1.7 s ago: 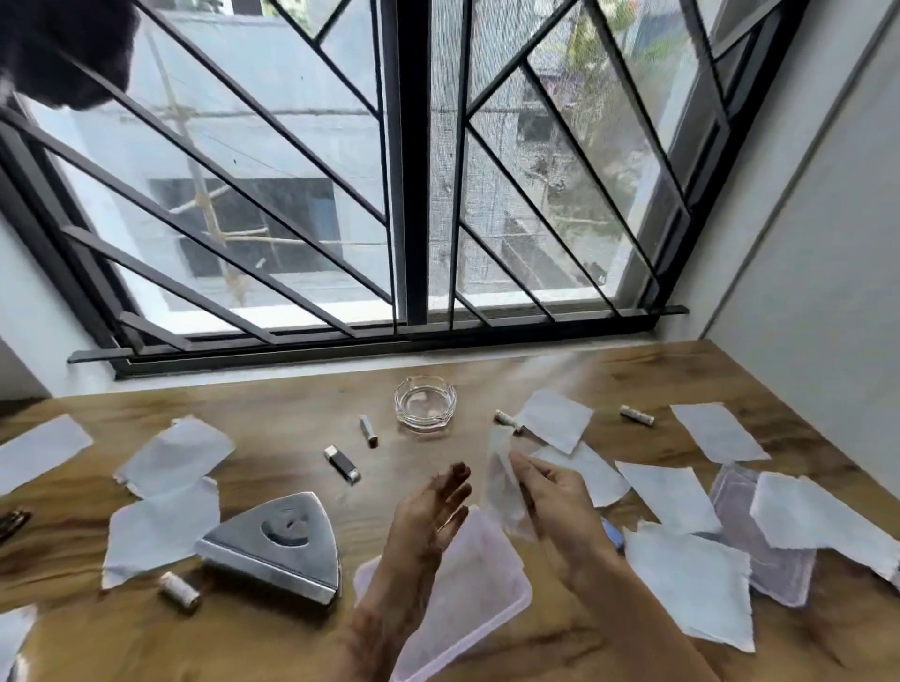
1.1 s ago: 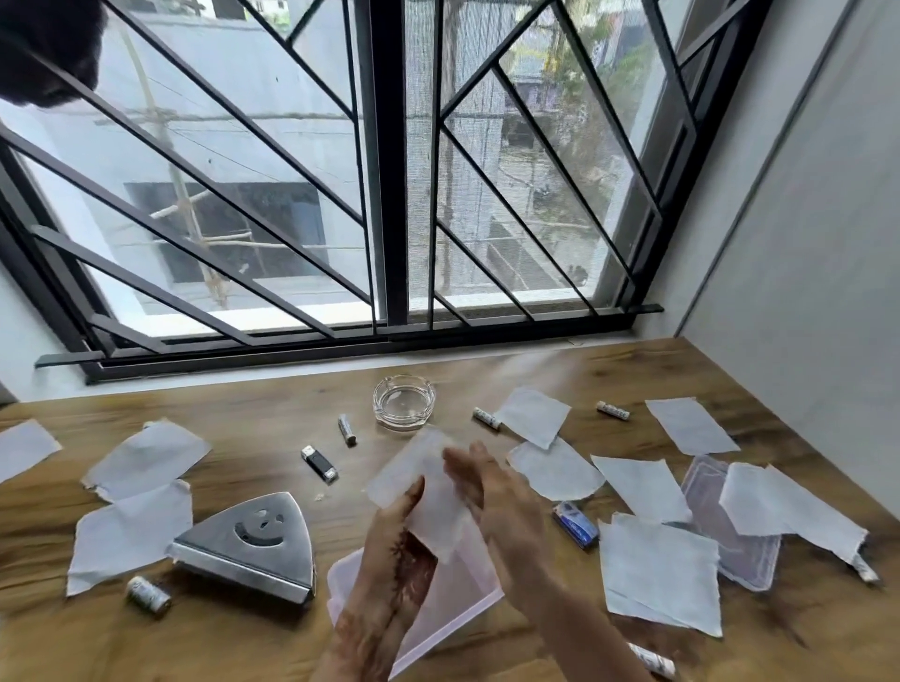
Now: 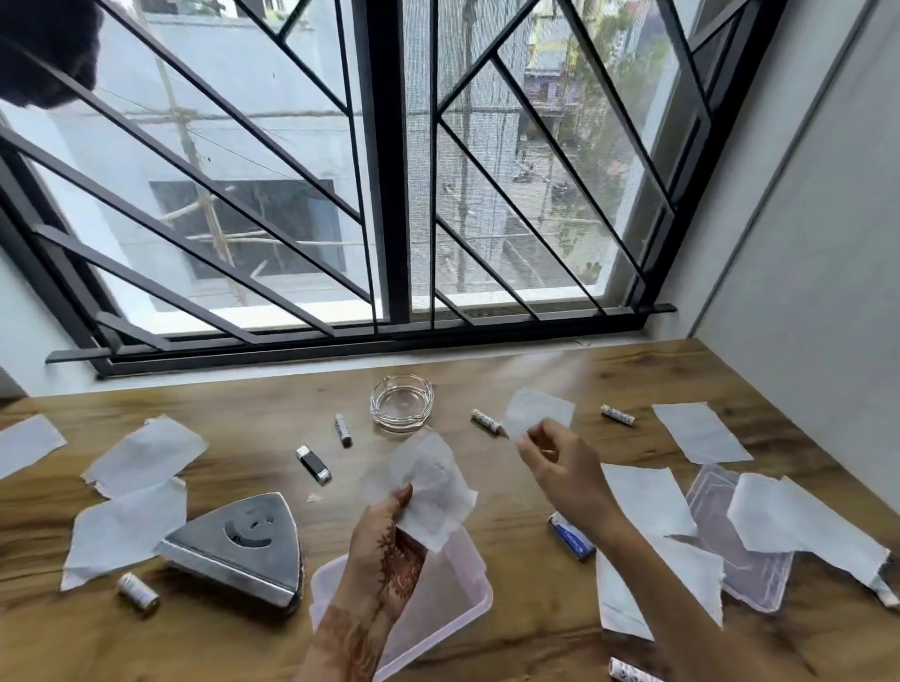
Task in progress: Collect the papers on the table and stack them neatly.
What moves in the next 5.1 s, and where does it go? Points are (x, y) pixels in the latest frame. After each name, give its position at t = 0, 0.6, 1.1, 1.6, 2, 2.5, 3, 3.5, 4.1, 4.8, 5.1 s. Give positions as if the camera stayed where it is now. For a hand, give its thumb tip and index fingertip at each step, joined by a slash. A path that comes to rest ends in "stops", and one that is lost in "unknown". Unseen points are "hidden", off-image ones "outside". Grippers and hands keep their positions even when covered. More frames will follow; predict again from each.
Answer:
white paper napkin: (529, 425) (433, 469) (421, 486) (426, 484) (436, 478) hidden hidden hidden hidden hidden hidden
white paper napkin: (548, 409) (548, 409) (548, 409) (538, 414) (510, 429) (452, 458) (478, 482) (499, 497) (497, 498) hidden hidden
white paper napkin: (651, 499) (651, 499) (651, 499) (651, 499) (651, 499) (651, 499) (651, 499) (651, 499) (638, 493) (499, 489) (503, 502)
right hand: (519, 439)/(523, 457) (392, 487)/(400, 495) (486, 430)/(483, 429) (548, 446)/(548, 448) (512, 408)/(511, 412) (428, 506)/(424, 478) (492, 486)/(488, 465) (662, 491)/(685, 497) (668, 471)/(672, 475) (467, 504)/(472, 500) (489, 512)/(483, 508)

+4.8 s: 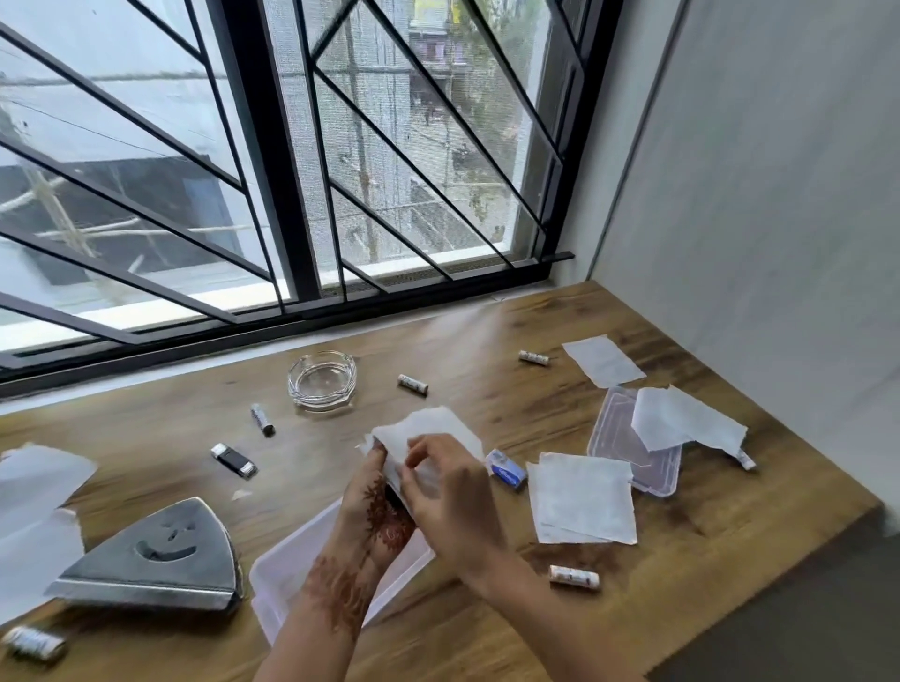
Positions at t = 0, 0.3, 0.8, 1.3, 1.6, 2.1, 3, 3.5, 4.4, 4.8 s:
white paper napkin: (429, 439) (433, 450) (445, 471) (440, 472) (435, 483) hidden hidden hidden hidden hidden
white paper napkin: (584, 498) (584, 498) (584, 498) (564, 470) (497, 419) (430, 491) (539, 388) (567, 383) hidden hidden
white paper napkin: (603, 360) (603, 360) (603, 360) (603, 360) (603, 360) (603, 360) (603, 360) (608, 333) (558, 406) (573, 408)
left hand: (387, 433)/(426, 438) (419, 445)/(447, 459) (427, 455)/(446, 447) (424, 456)/(442, 449) (419, 457)/(448, 457) (426, 464)/(454, 483) (499, 389)/(511, 374) (520, 386)/(542, 367) (548, 399)/(566, 395) (568, 395)/(565, 389)
right hand: (400, 461)/(405, 455) (422, 462)/(417, 461) (596, 494)/(638, 501) (588, 457)/(597, 454) (497, 434)/(505, 403) (435, 515)/(423, 453) (633, 370)/(625, 369) (612, 344)/(612, 352) (676, 410)/(657, 394) (721, 454)/(714, 422)

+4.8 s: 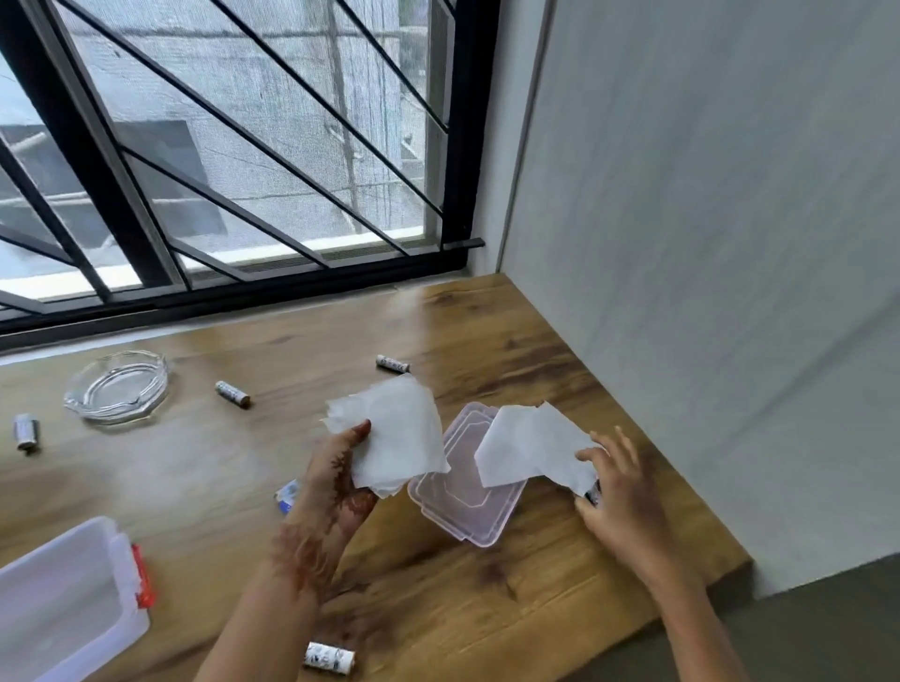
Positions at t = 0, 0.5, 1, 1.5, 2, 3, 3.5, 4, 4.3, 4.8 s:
white paper napkin: (567, 447) (502, 384) (353, 444) (380, 440) (380, 447) (304, 462) (314, 481) (383, 474) (374, 477) (316, 494)
white paper napkin: (509, 447) (509, 447) (509, 447) (509, 447) (511, 447) (537, 529) (537, 529) (537, 529) (532, 528) (360, 534)
left hand: (377, 421)/(390, 410) (370, 428)/(384, 416) (345, 405)/(377, 416) (365, 434)/(380, 424) (367, 441)/(379, 429) (298, 454)/(316, 451) (293, 463)/(305, 468) (364, 466)/(374, 468) (356, 470)/(366, 470) (304, 484)/(322, 484)
right hand: (576, 492)/(573, 453) (501, 378)/(503, 381) (350, 385)/(340, 427) (548, 435)/(554, 433) (552, 446)/(556, 451) (309, 443)/(306, 438) (463, 463)/(461, 455) (573, 509)/(591, 525) (563, 482)/(570, 487) (336, 433)/(344, 417)

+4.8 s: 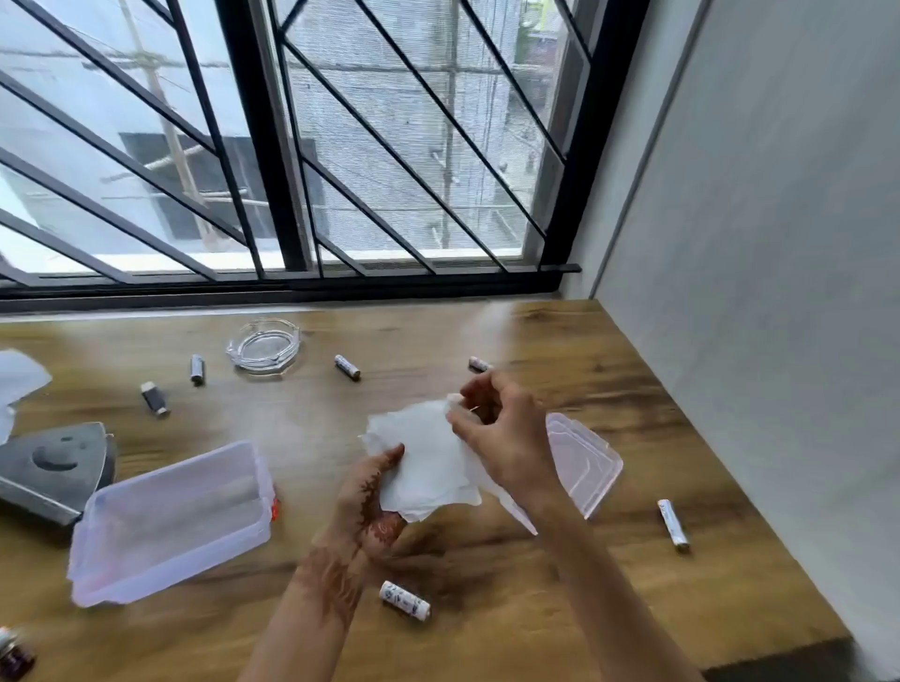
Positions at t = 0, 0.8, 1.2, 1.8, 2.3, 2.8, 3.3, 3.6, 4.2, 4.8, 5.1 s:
white paper napkin: (489, 471) (58, 461) outside outside outside hidden hidden hidden hidden hidden hidden
white paper napkin: (20, 375) (20, 375) (20, 375) (20, 375) (20, 375) (20, 375) (20, 375) (17, 378) outside outside outside
left hand: (411, 446)/(430, 447) (111, 438)/(160, 432) outside outside outside outside outside outside outside outside outside
right hand: (450, 406)/(459, 393) (133, 451)/(109, 438) outside outside/(20, 412) outside outside outside outside outside outside outside

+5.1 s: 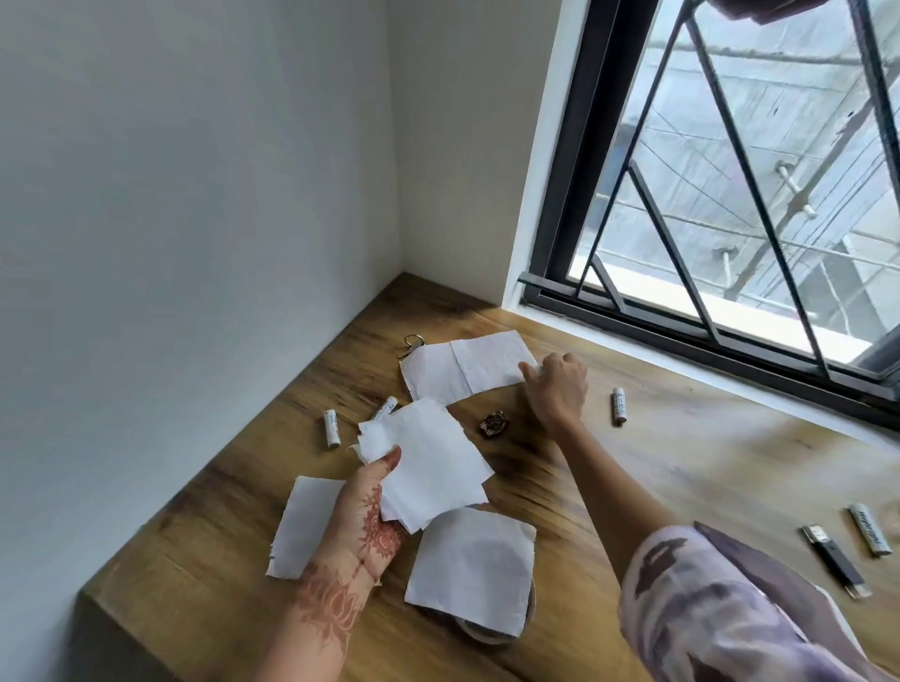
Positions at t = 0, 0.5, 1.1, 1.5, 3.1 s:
white paper napkin: (494, 360) (534, 354) (418, 456) (406, 473) hidden
white paper napkin: (433, 373) (433, 373) (433, 373) (433, 373) (396, 512)
left hand: (410, 444)/(425, 442) (400, 448)/(412, 443) (372, 433)/(420, 453) (391, 465)/(400, 465) (368, 518)/(379, 537)
right hand: (526, 362)/(543, 370) (541, 358)/(547, 348) (383, 517)/(381, 474) (466, 395)/(468, 398) (437, 552)/(433, 537)

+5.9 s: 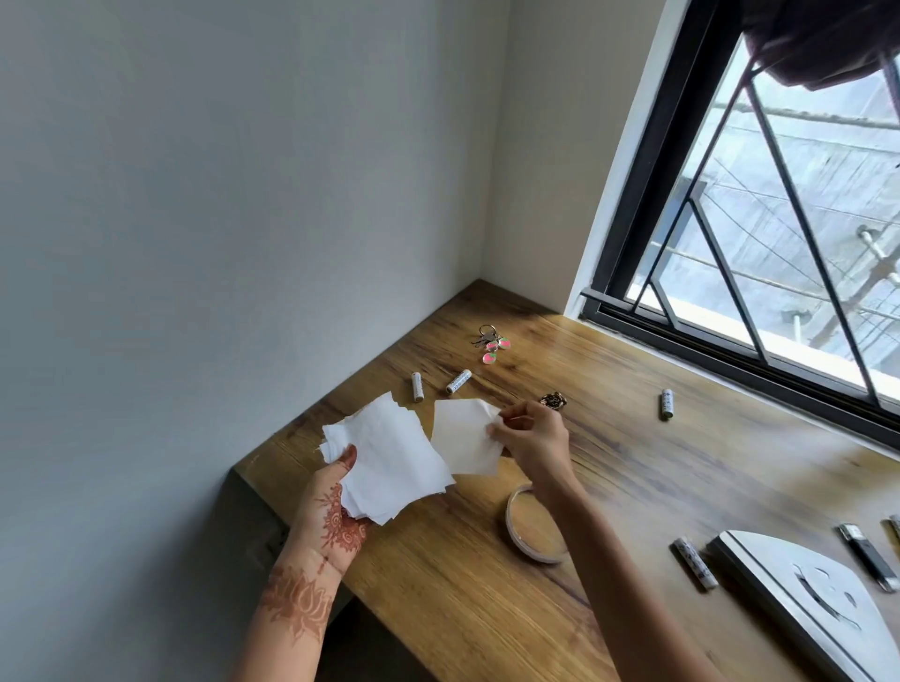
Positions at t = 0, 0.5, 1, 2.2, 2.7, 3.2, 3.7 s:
white paper napkin: (465, 436) (484, 475) (554, 520) (585, 545) (517, 527) (575, 547) (693, 605)
steel smiley napkin holder: (816, 605) (816, 605) (816, 605) (813, 588) (652, 566) (691, 620) (691, 620)
right hand: (490, 427)/(499, 419) (491, 448)/(505, 400) (615, 498)/(612, 481) (809, 602)/(841, 646) (629, 606)/(668, 616) (699, 579)/(708, 583) (774, 577)/(696, 537)

